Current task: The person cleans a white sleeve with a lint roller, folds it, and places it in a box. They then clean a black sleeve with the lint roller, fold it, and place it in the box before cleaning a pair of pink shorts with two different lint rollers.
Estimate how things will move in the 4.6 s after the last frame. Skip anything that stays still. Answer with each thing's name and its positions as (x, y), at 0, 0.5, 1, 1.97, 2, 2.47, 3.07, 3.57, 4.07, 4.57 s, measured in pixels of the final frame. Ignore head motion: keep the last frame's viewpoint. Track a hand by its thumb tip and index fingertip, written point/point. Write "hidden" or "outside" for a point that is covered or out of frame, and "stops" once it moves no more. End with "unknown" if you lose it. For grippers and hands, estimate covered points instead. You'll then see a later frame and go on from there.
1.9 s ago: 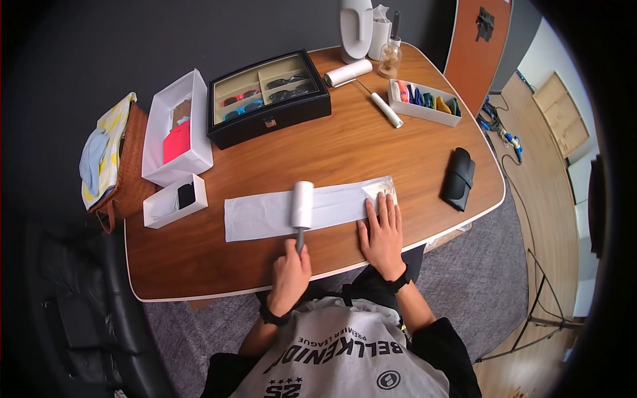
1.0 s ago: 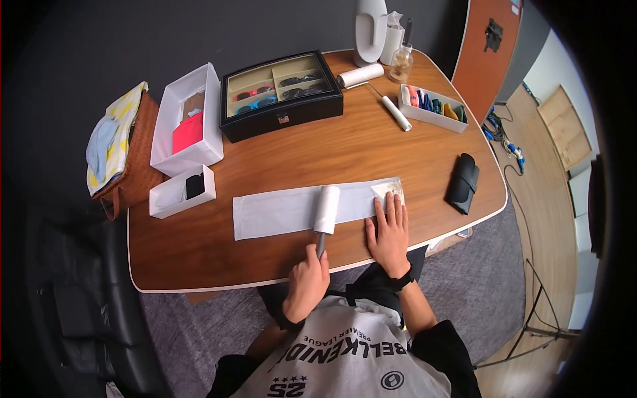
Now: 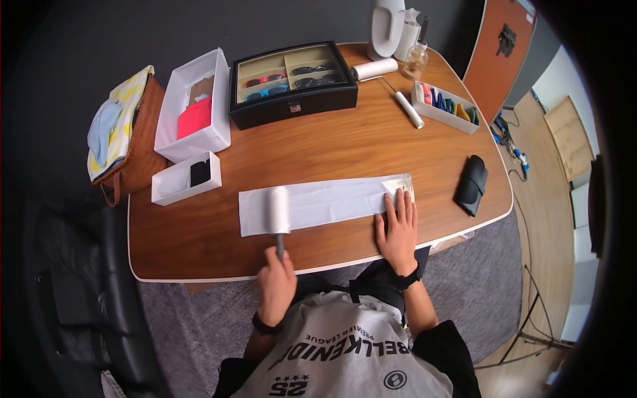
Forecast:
lint roller with gray handle: (279, 222) (305, 211) (225, 223) (225, 225) (224, 225) (305, 222) (232, 226) (316, 221) (219, 224) (269, 231)
left hand: (285, 253)/(278, 251) (308, 242)/(299, 243) (239, 250)/(234, 250) (236, 252)/(233, 252) (237, 252)/(234, 252) (301, 255)/(294, 250) (240, 255)/(235, 256) (311, 251)/(305, 254) (229, 247)/(229, 254) (275, 258)/(268, 263)

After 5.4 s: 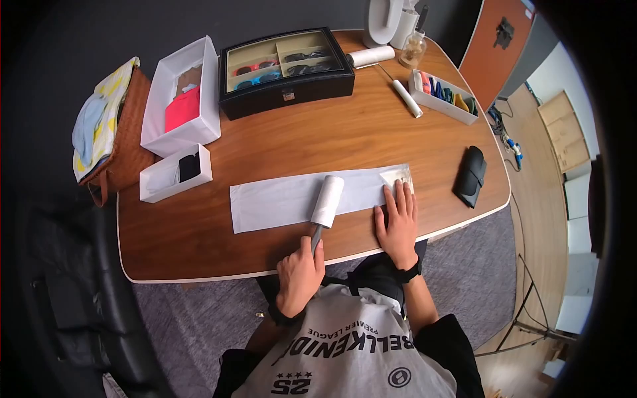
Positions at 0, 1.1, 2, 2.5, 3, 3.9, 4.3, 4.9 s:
lint roller with gray handle: (324, 212) (305, 210) (317, 206) (195, 224) (314, 215) (304, 228) (200, 255) (331, 217)
left hand: (318, 242)/(309, 247) (303, 240)/(294, 246) (313, 237)/(304, 241) (208, 246)/(209, 252) (313, 246)/(306, 249) (301, 259)/(294, 261) (214, 278)/(211, 279) (325, 249)/(315, 252)

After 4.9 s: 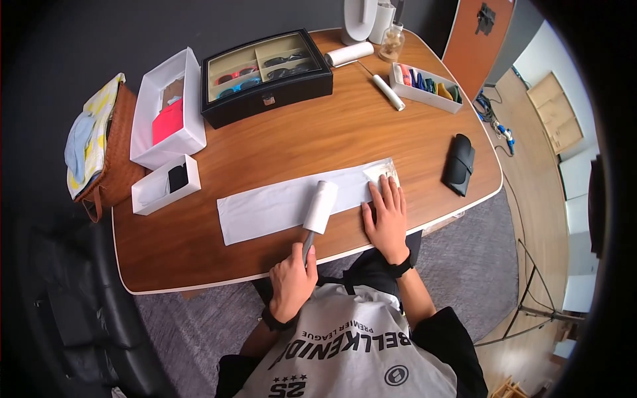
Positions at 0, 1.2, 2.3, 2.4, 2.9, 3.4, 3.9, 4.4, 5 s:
white fabric arm sleeve: (306, 198) (306, 198) (306, 198) (306, 198) (306, 198) (306, 198) (306, 198) (284, 229) (302, 264)
lint roller with gray handle: (317, 217) (312, 208) (323, 197) (351, 185) (389, 193) (367, 206) (429, 176) (415, 158) (415, 158)
left hand: (313, 249)/(304, 253) (306, 241)/(319, 242) (276, 227)/(264, 208) stops
right hand: (367, 205)/(373, 184) (312, 272)/(311, 262) (335, 237)/(349, 238) (360, 227)/(373, 230) (389, 234)/(398, 240) (378, 243)/(389, 246) (430, 209)/(438, 215) (372, 232)/(382, 199) (388, 254)/(384, 247)

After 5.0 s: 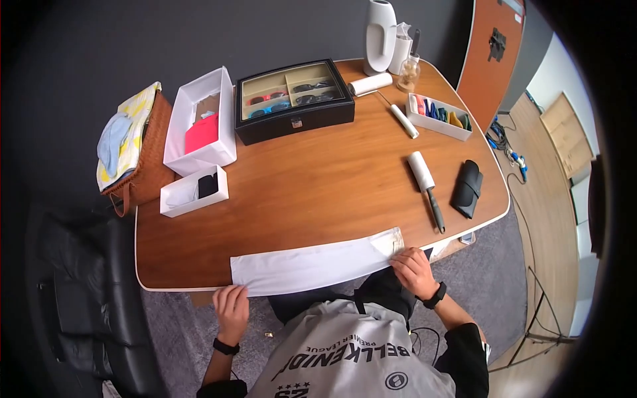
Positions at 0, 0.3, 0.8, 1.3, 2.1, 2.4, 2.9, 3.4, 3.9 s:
white fabric arm sleeve: (318, 266) (322, 269) (324, 202) (323, 204) (328, 203) (304, 205) (292, 208) (280, 209) (282, 208)
left hand: (243, 297)/(245, 291) (220, 268)/(219, 265) (275, 241)/(270, 221) (366, 220)/(367, 204) (406, 203)/(386, 181) (350, 172)/(352, 169) (260, 187)/(268, 183) (242, 210)/(247, 209) (244, 203)/(246, 202)
right hand: (397, 269)/(394, 262) (415, 235)/(413, 231) (402, 194)/(404, 181) (390, 179)/(389, 161) (386, 175)/(388, 173) (348, 169)/(350, 176) (297, 179)/(294, 176) (318, 224)/(308, 203) (322, 228)/(315, 205)

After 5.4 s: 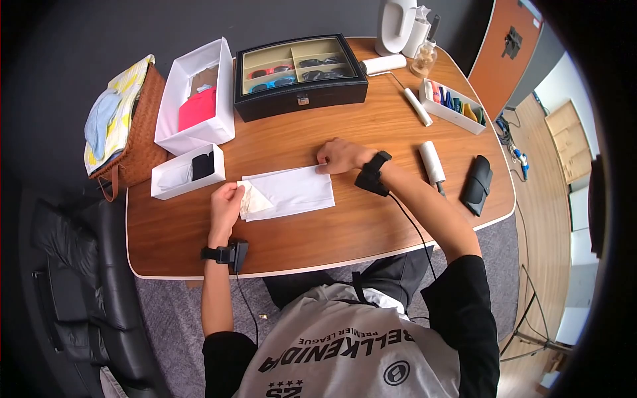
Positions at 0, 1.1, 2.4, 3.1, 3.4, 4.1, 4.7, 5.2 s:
white fabric arm sleeve: (287, 192) (289, 191) (322, 231) (318, 216) (317, 215) (315, 211) (320, 258) (323, 243)
left hand: (242, 186)/(244, 186) (258, 197)/(251, 189) (319, 275)/(323, 269) (299, 201)/(295, 198) (297, 200)/(292, 197) (319, 251)/(312, 221) (306, 278)/(309, 268) (307, 234)/(311, 225)
right hand: (319, 171)/(323, 166) (327, 171)/(328, 162) (358, 276)/(351, 262) (331, 198)/(340, 202) (331, 196)/(337, 198) (328, 258)/(325, 222) (346, 278)/(335, 265) (339, 229)/(339, 224)

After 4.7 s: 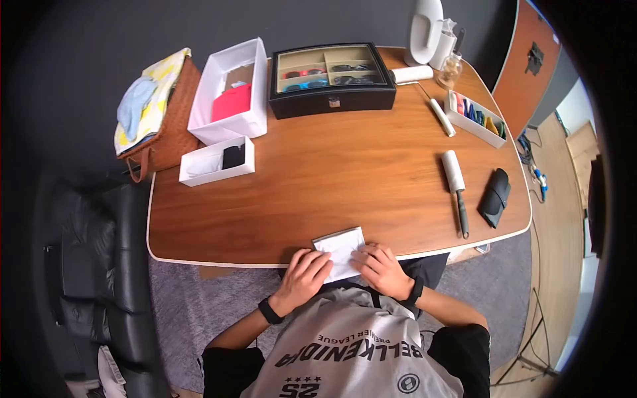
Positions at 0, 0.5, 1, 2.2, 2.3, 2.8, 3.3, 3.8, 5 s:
white fabric arm sleeve: (340, 254) (345, 238) (354, 219) (353, 243) (354, 245) (358, 190) (364, 222) stops
left hand: (324, 273)/(329, 262) (330, 228)/(335, 219) (343, 213)/(348, 193) (327, 244)/(337, 235) (329, 248)/(338, 236) (342, 195)/(344, 187) (342, 246)/(351, 230) (340, 240)/(346, 229) (336, 237)/(343, 231)
right hand: (363, 276)/(354, 262) (361, 226)/(361, 222) (365, 201)/(367, 181) (378, 259)/(372, 250) (378, 260)/(372, 250) (382, 196)/(380, 188) (377, 256)/(374, 242) (373, 255)/(375, 242) unknown

